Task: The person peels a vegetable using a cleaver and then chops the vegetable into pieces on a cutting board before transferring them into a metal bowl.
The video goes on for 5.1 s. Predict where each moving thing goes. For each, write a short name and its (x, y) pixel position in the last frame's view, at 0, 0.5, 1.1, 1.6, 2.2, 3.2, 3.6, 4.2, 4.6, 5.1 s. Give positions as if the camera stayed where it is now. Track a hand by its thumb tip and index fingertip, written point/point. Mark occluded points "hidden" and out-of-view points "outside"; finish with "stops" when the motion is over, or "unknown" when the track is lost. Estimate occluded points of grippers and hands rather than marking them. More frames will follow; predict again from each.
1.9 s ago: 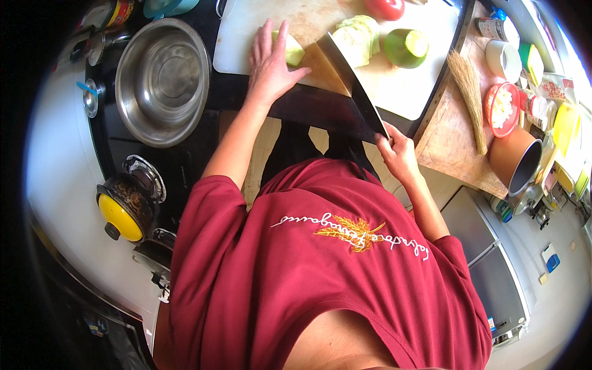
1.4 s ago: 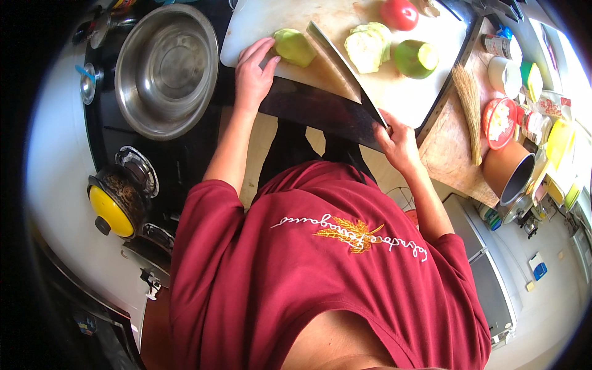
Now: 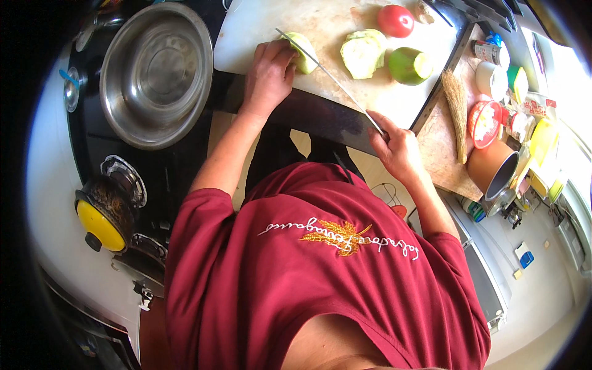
steel cleaver with wooden handle: (329, 76) (330, 79) (304, 64) (311, 61) (328, 90) (310, 70) (356, 65) (325, 74) (319, 71) (323, 87)
peeled pale green eggplant piece: (300, 52) (299, 52) (298, 49) (297, 53) (298, 51) (297, 52) (302, 54) (279, 51) stops
left hand: (290, 64)/(295, 53) (288, 64)/(294, 54) (288, 65)/(294, 58) (290, 67)/(291, 55) (289, 66)/(291, 57) (286, 68)/(290, 61) (285, 57)/(309, 34) (287, 65)/(265, 37) (282, 67)/(270, 40) (283, 66)/(272, 39)
right hand: (372, 132)/(371, 116) (373, 139)/(371, 119) (343, 114)/(344, 97) (352, 118)/(351, 101) (365, 146)/(366, 128) (347, 123)/(345, 105) (368, 130)/(366, 133) (340, 133)/(344, 121) (343, 130)/(349, 117) (345, 149)/(351, 135)

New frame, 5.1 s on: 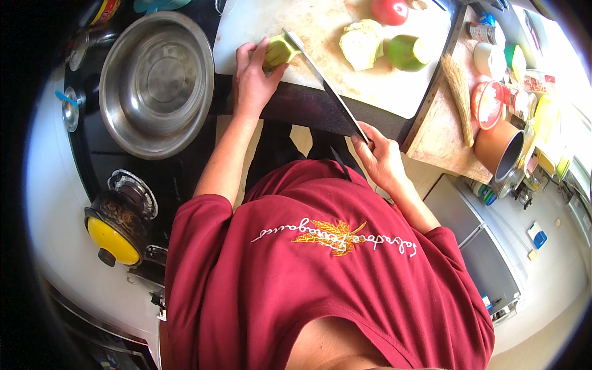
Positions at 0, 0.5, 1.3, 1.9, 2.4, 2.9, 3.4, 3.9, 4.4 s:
steel cleaver with wooden handle: (326, 81) (311, 76) (319, 59) (316, 75) (322, 80) (315, 73) (308, 56) (313, 83) (300, 70)
left hand: (283, 64)/(269, 39) (281, 66)/(268, 43) (288, 64)/(268, 36) (280, 60)/(269, 44) (281, 62)/(271, 47) (281, 63)/(270, 48) (282, 61)/(269, 43) (278, 64)/(269, 50) (276, 62)/(268, 51)
right hand: (354, 141)/(358, 126) (345, 134)/(347, 117) (349, 115)/(352, 102) (356, 133)/(358, 119) (362, 140)/(365, 125) (354, 131)/(354, 114) (342, 112)/(342, 100) (353, 139)/(354, 123) (339, 124)/(340, 108)

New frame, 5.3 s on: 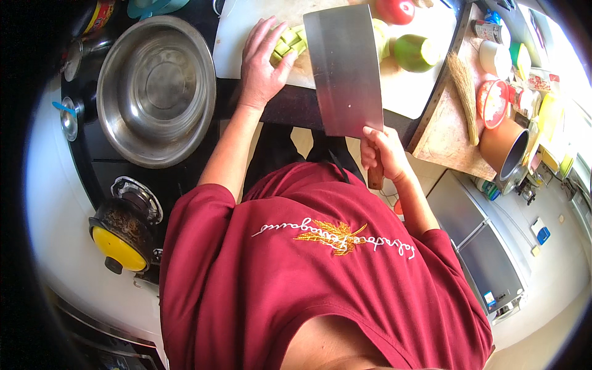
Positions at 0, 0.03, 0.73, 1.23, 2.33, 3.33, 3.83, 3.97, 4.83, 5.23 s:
steel cleaver with wooden handle: (344, 74) (342, 76) (351, 79) (326, 73) (219, 60) (422, 102) (416, 102) (415, 102) (386, 90) (383, 87)
peeled pale green eggplant piece: (290, 43) (288, 42) (290, 45) (299, 39) (163, 79) stops
peeled pale green eggplant piece: (381, 39) (381, 39) (381, 39) (381, 39) (381, 39) (375, 46) (364, 50) (351, 49) (330, 56) (330, 55)
left hand: (294, 51)/(286, 24) (288, 47)/(280, 22) (237, 42)/(255, 31) (311, 44)/(304, 24) (137, 89)/(130, 85) (355, 53)/(354, 15) (335, 49)/(359, 33) (323, 49)/(344, 31) (317, 74)/(322, 38) (316, 71)/(318, 36)
right hand: (365, 128)/(368, 143) (363, 129)/(367, 144) (360, 134)/(365, 147) (331, 124)/(336, 136) (264, 127)/(271, 129) (417, 169)/(415, 160) (417, 172)/(417, 152) (417, 170)/(416, 151) (396, 152)/(391, 138) (392, 150)/(388, 135)

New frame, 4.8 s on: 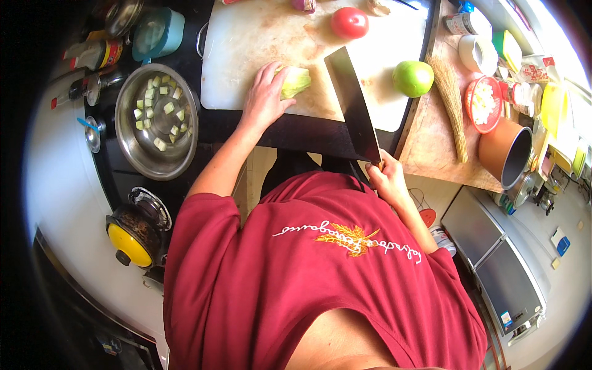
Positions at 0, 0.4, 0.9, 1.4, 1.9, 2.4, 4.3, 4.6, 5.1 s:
steel cleaver with wooden handle: (354, 105) (352, 103) (349, 103) (336, 107) (334, 108) (339, 111) (357, 122) (368, 106) (350, 107)
peeled pale green eggplant piece: (292, 81) (290, 82) (294, 79) (300, 82) (298, 83) (296, 82) (315, 82) stops
left hand: (290, 99)/(287, 66) (287, 96)/(282, 65) (289, 92)/(295, 62) (292, 102)/(296, 64) (288, 104)/(290, 66) (289, 98)/(294, 62) (311, 96)/(305, 61) (306, 90)/(297, 71) (305, 91)/(295, 78)
right hand: (369, 166)/(365, 153) (365, 164)/(362, 150) (363, 162)/(360, 150) (356, 167)/(355, 147) (348, 169)/(349, 148) (353, 170)/(353, 152) (373, 177)/(373, 158) (387, 165)/(390, 149) (388, 163)/(392, 146)

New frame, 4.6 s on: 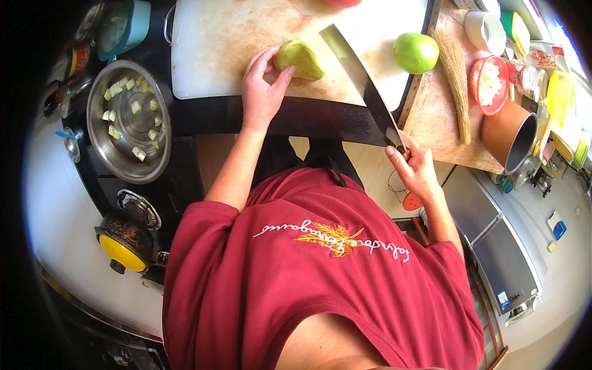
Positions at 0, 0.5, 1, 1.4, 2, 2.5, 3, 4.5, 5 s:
steel cleaver with wooden handle: (364, 83) (344, 86) (342, 88) (330, 77) (313, 70) (314, 72) (336, 95) (322, 73) (366, 77)
left hand: (291, 68)/(280, 47) (290, 69)/(277, 55) (292, 70)/(279, 56) (290, 70)/(278, 56) (292, 70)/(280, 57) (292, 74)/(276, 58) (290, 75)/(279, 63) (289, 75)/(276, 46) (288, 74)/(311, 48)
right hand: (387, 151)/(390, 131) (389, 150)/(392, 129) (390, 151)/(394, 131) (387, 139)/(390, 124) (357, 112)/(357, 99) (365, 128)/(365, 109) (385, 151)/(389, 134) (366, 132)/(364, 112) (376, 143)/(375, 136)

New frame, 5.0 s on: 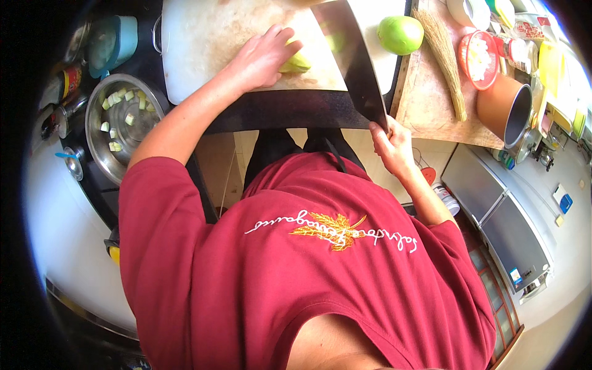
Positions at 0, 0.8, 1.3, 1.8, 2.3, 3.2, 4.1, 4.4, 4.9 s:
steel cleaver with wooden handle: (354, 63) (305, 75) (292, 66) (284, 47) (291, 77) (277, 55) (260, 61) (250, 52) (270, 51)
peeled pale green eggplant piece: (295, 57) (255, 54) (257, 54) (256, 52) (254, 54) (250, 57) (258, 57) (259, 56) (251, 55)
left hand: (278, 69)/(297, 42) (262, 65)/(241, 39) (260, 66)/(245, 42) (260, 65)/(240, 40) (248, 67)/(241, 55) (249, 68)/(241, 56) (249, 68)/(243, 60) (248, 68)/(243, 61) (240, 71)/(235, 61)
right hand: (371, 126)/(370, 119) (339, 130)/(345, 117) (334, 119)/(339, 109) (317, 100)/(322, 93) (334, 132)/(341, 119) (309, 105)/(313, 96) (301, 112)/(308, 104) (281, 89)/(288, 89) (293, 95)/(301, 96)

